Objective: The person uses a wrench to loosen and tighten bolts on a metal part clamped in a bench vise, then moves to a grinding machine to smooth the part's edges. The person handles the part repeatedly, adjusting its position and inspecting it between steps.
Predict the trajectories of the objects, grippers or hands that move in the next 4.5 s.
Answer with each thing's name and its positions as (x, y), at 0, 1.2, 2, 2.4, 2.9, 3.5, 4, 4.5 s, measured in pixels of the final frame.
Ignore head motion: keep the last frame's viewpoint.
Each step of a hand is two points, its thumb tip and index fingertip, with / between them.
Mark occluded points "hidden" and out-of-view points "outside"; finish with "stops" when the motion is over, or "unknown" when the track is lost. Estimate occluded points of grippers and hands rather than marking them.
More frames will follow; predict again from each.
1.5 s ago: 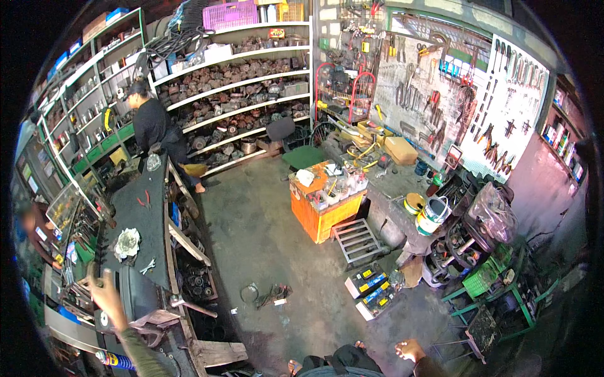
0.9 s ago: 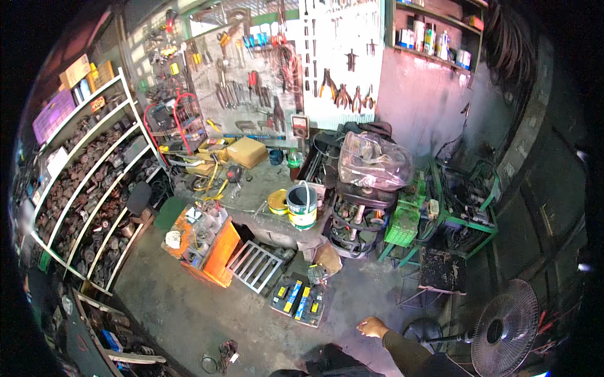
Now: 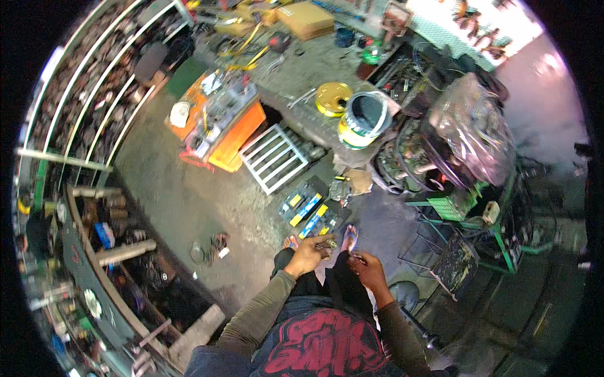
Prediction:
brass battery terminal clamp: (327, 246) (306, 188) (307, 185) (308, 186) (307, 187) hidden hidden hidden
small metal bolt: (357, 256) (311, 186) hidden hidden hidden hidden hidden hidden
left hand: (329, 252)/(335, 238) (309, 191)/(306, 185) (310, 188)/(307, 185) (310, 189)/(307, 184) (310, 190)/(307, 185) (282, 279)/(278, 277) (241, 361)/(241, 361) outside
right hand: (350, 259)/(350, 255) (311, 187)/(311, 183) (313, 184)/(306, 182) (313, 186)/(308, 182) (312, 185)/(308, 182) (346, 220)/(344, 213) (242, 255)/(239, 242) (192, 351)/(191, 347)

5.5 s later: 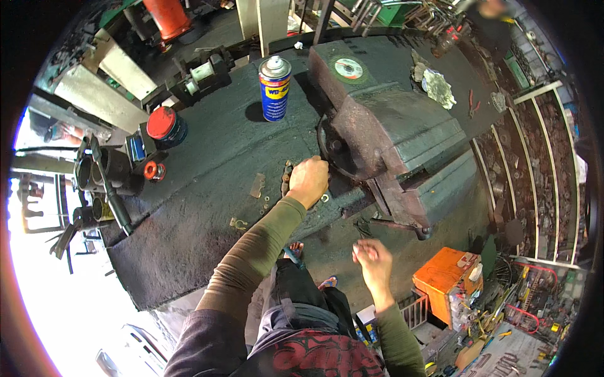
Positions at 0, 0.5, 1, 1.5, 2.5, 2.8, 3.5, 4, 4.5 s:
small metal bolt: hidden (361, 271) (352, 256) (357, 265) (380, 360) (372, 375) (382, 340) stops
left hand: (326, 176)/(323, 172) (333, 187)/(328, 184) (344, 249)/(348, 249) (352, 263)/(353, 261) (381, 357)/(379, 357) (370, 368)/(366, 369) (347, 347)/(345, 345) (350, 351)/(347, 349) (352, 351)/(349, 349)
right hand: (355, 249)/(359, 244) (357, 275)/(366, 270) (351, 260)/(358, 256) (354, 272)/(360, 268) (380, 363)/(383, 360) (373, 371)/(375, 372) (380, 339)/(382, 338) stops

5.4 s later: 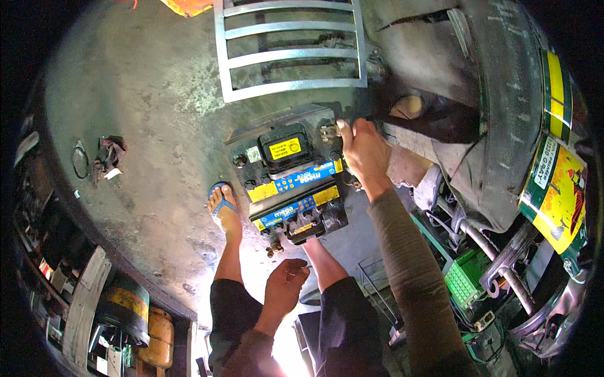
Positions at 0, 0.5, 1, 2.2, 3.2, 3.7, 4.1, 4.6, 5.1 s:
left hand: (307, 270)/(306, 266) (302, 258)/(304, 251) outside unknown
right hand: (343, 124)/(356, 132) (359, 144)/(354, 132) (256, 244)/(302, 157) unknown

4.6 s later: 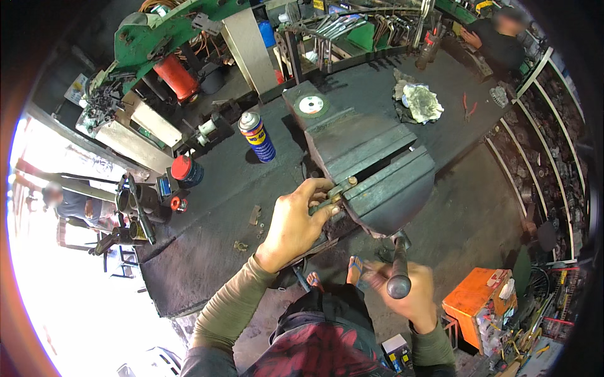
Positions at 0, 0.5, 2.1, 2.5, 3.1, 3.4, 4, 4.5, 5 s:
short curved battery cable with brass terminals: (327, 199) (336, 193) (343, 192) (341, 190) (335, 192) (337, 191) (327, 191) (323, 190) (321, 194)
steel vise handle: (399, 267) (396, 244) (366, 263) (362, 260) (376, 250) stops
small silver combination wrench: (411, 149) (411, 149) (411, 149) (411, 149) (408, 146) (404, 145) (422, 148) (455, 154) (333, 201)
left hand: (335, 209)/(330, 185) (324, 197)/(328, 195) (318, 208)/(321, 203) (316, 203)/(318, 196) (317, 202)/(315, 217) (321, 203)/(321, 204) (342, 209)/(332, 190) (347, 214)/(335, 190) (349, 209)/(338, 186)
right hand: (372, 283)/(372, 251) (419, 256)/(432, 242) (340, 265)/(339, 266) (337, 261)/(334, 269) (415, 159)/(417, 154) (410, 161)/(417, 157) (421, 158)/(424, 156) (484, 157)/(482, 150) (382, 178)/(387, 175)

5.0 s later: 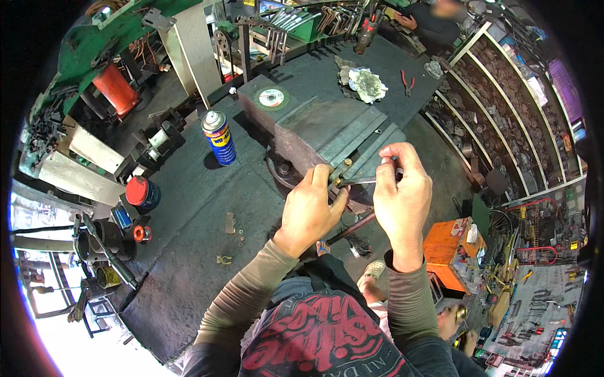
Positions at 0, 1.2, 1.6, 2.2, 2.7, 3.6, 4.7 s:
short curved battery cable with brass terminals: (333, 179) hidden hidden hidden hidden (330, 246) (335, 182)
small silver combination wrench: (368, 180) hidden (456, 320) (465, 326) (465, 326) (465, 328) (406, 159)
long silver combination wrench: hidden hidden (472, 326) (472, 326) (473, 314) (438, 306) (381, 157)
left hand: (344, 190)/(329, 171) (310, 176)/(303, 147) (314, 264)/(295, 256) (335, 315)/(334, 313) (338, 328)/(336, 318) (396, 277)/(397, 261) (338, 188)/(327, 174)
right hand: (383, 155)/(385, 151) (343, 146)/(349, 148) (436, 305)/(430, 304) (450, 325)/(455, 321) (464, 319)/(469, 316) (428, 268)/(422, 267) (370, 143)/(370, 145)

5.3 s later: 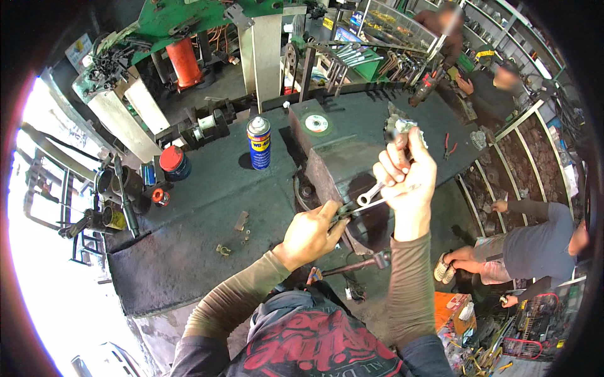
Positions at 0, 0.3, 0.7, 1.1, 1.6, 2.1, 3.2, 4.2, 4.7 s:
small silver combination wrench: (380, 186) (386, 181) (405, 176) (381, 176) (361, 181) (415, 189) (316, 241) (378, 225) (305, 237)
right hand: (421, 130)/(407, 146) (430, 131)/(419, 147) (438, 138)/(429, 155) (430, 129)/(423, 149) (407, 116)/(401, 144) (420, 147)/(407, 154) (314, 231)/(320, 227) (404, 176)/(394, 189) (309, 239)/(313, 228)

